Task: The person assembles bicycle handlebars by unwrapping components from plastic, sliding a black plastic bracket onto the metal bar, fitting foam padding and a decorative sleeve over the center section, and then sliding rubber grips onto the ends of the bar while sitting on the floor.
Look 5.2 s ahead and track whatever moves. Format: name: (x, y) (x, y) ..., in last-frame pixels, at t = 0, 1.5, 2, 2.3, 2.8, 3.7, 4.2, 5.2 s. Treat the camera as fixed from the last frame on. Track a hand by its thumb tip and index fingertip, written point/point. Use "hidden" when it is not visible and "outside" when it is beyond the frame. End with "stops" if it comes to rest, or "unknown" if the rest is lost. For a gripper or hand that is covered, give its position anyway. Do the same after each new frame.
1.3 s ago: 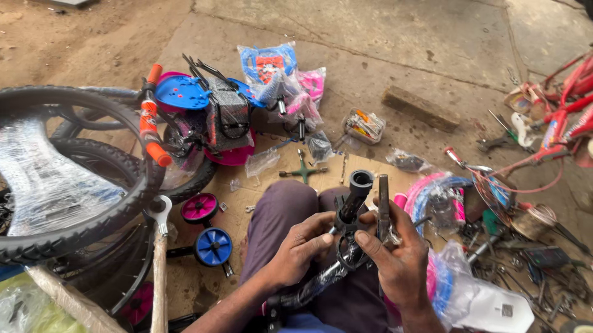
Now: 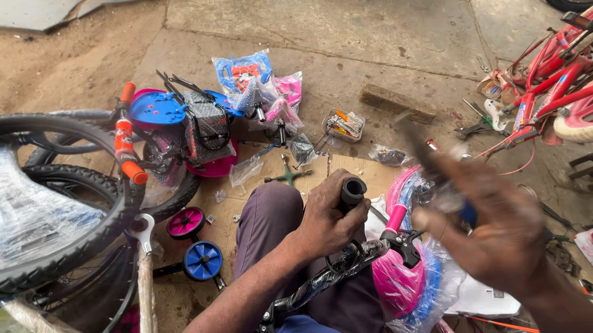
black handlebar with pink grips: (334, 270) (335, 279) (336, 281) (336, 284) (334, 280) (307, 278) (313, 295) (301, 286)
blue-handled pliers: (435, 171) (407, 208) (399, 220) (438, 210) (510, 191) (368, 230) (365, 250) (353, 249)
black plastic ring bracket: (348, 253) (353, 256) (357, 255) (359, 255) (353, 242) (296, 250) (278, 266) (282, 248)
scrap of clear plastic wrap: hidden hidden hidden hidden (456, 192) (348, 215) (343, 217) (333, 223)
left hand: (367, 203)/(359, 192) (370, 211)/(364, 203) (366, 217)/(360, 204) (366, 222)/(357, 204) (335, 202)/(354, 181) (312, 196)/(301, 212) (306, 205)/(298, 219) (310, 133)/(323, 130)
right hand: (414, 228)/(425, 165) (448, 239)/(419, 202) (435, 233)/(430, 191) (436, 235)/(425, 195) (488, 235)/(503, 184) (353, 248)/(372, 226) (351, 270)/(373, 244) (339, 271)/(364, 247)

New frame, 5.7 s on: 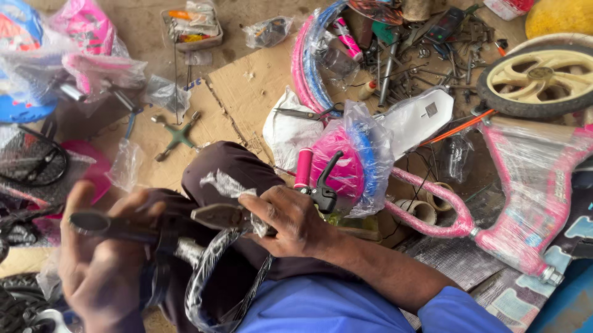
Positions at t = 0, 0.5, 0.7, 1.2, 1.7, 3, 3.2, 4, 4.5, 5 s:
black handlebar with pink grips: (211, 264) (141, 304) (128, 225) (120, 250) (213, 226) (218, 218) (218, 216) (215, 216) (219, 215) (209, 215)
blue-handled pliers: (232, 218) (156, 260) (193, 190) (229, 123) (204, 135) stops
black plastic ring bracket: (159, 262) (77, 254) (53, 252) (54, 269) (163, 219) (169, 203) (166, 202) (164, 207) (169, 210) (158, 211)
left hand: (112, 256)/(101, 202) outside/(20, 226) outside outside (102, 211)/(132, 203) (96, 211)/(105, 208) (88, 213)/(104, 206) (88, 210)/(91, 210) (95, 214)/(99, 206) (89, 217)/(96, 213)
right hand: (245, 233)/(242, 193) (187, 274)/(152, 228) (193, 152)/(197, 124) (242, 112)/(245, 123) (250, 169)/(254, 161) (246, 192)/(252, 185) (269, 200)/(268, 194) (239, 228)/(235, 222) (237, 225)/(238, 227) (237, 223)/(229, 217)

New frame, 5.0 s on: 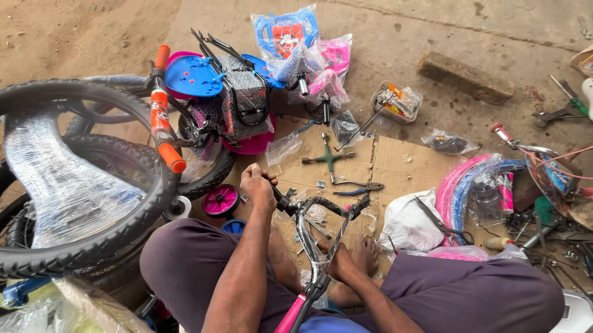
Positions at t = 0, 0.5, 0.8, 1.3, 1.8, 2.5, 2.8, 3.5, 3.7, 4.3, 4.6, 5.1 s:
right hand: (317, 261)/(317, 251) (313, 247)/(308, 254) (308, 242)/(303, 239) (315, 257)/(310, 253) (316, 265)/(312, 261) (307, 227)/(304, 220) (303, 209)/(296, 209) (297, 217)/(292, 219) (296, 213)/(290, 219) (292, 217)/(288, 219) (287, 226)/(286, 223) (287, 230)/(287, 225)

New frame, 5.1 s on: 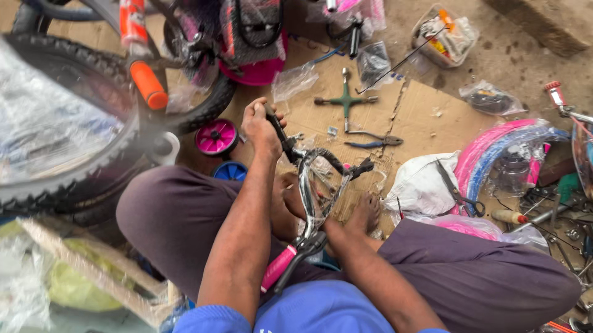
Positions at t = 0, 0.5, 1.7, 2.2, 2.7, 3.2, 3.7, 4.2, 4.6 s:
black handlebar with pink grips: (311, 187) (313, 192) (317, 191) (321, 190) stops
left hand: (259, 106)/(266, 103) (260, 102)/(266, 97) (271, 104)/(278, 104) (270, 98)/(277, 96) (268, 99)/(278, 100) (295, 100)/(287, 99) (284, 95)/(291, 102) (279, 101)/(291, 99) (295, 102)/(290, 97)
right hand: (286, 183)/(286, 178) (298, 178)/(301, 170) (298, 179)/(301, 176) (300, 179)/(304, 176) (299, 179)/(301, 175) (300, 177)/(302, 174) (299, 180)/(303, 176) (292, 186)/(292, 174) (298, 172)/(303, 172)

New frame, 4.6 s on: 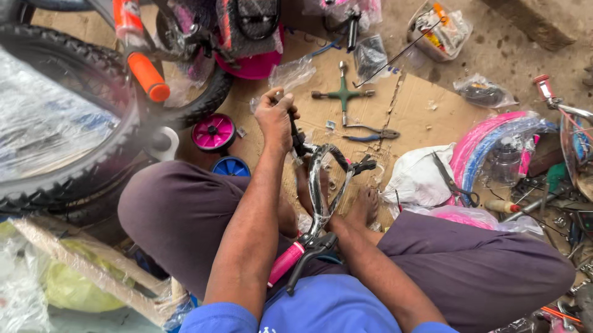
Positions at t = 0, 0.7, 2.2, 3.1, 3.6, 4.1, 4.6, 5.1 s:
black handlebar with pink grips: (320, 185) (320, 188) (372, 200) (242, 251) (291, 230) (373, 218) stops
black plastic ring bracket: hidden hidden hidden (253, 88) (253, 88) (253, 88) (263, 91) (274, 94)
foam pad with pink patterned sleeve: hidden hidden hidden hidden hidden hidden outside (588, 254)
left hand: (288, 96)/(282, 90) (296, 97)/(294, 98) (387, 296)/(407, 236) (159, 254)/(144, 250) (186, 231)/(171, 235) (234, 217)/(225, 192) (248, 108)/(244, 100) (272, 107)/(266, 104)
right hand: (294, 168)/(299, 167) (302, 165)/(302, 167) (459, 261)/(470, 247) (499, 189)/(506, 190) (497, 198)/(502, 200) (569, 242)/(573, 235) (564, 255)/(567, 240) (557, 259)/(562, 246)

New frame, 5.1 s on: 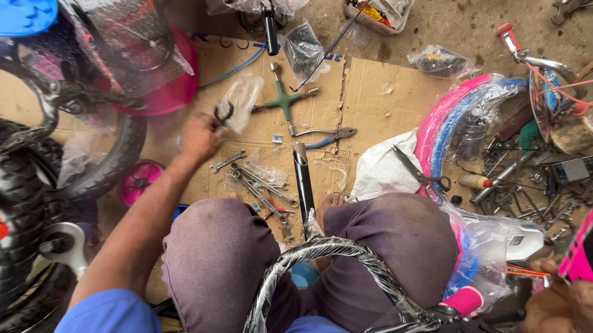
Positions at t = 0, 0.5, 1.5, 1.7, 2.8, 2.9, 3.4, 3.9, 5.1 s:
black plastic ring bracket: (222, 114) (307, 120) (304, 169) stops
foam pad with pink patterned sleeve: (580, 257) outside (536, 259) (554, 296) outside outside outside outside outside
left hand: (224, 128)/(217, 126) (296, 130)/(289, 124) (323, 332)/(323, 292) outside outside outside outside outside outside/(248, 311)
right hand: (544, 267)/(551, 247) (572, 313)/(583, 289) (507, 317)/(545, 296) outside outside outside outside outside outside

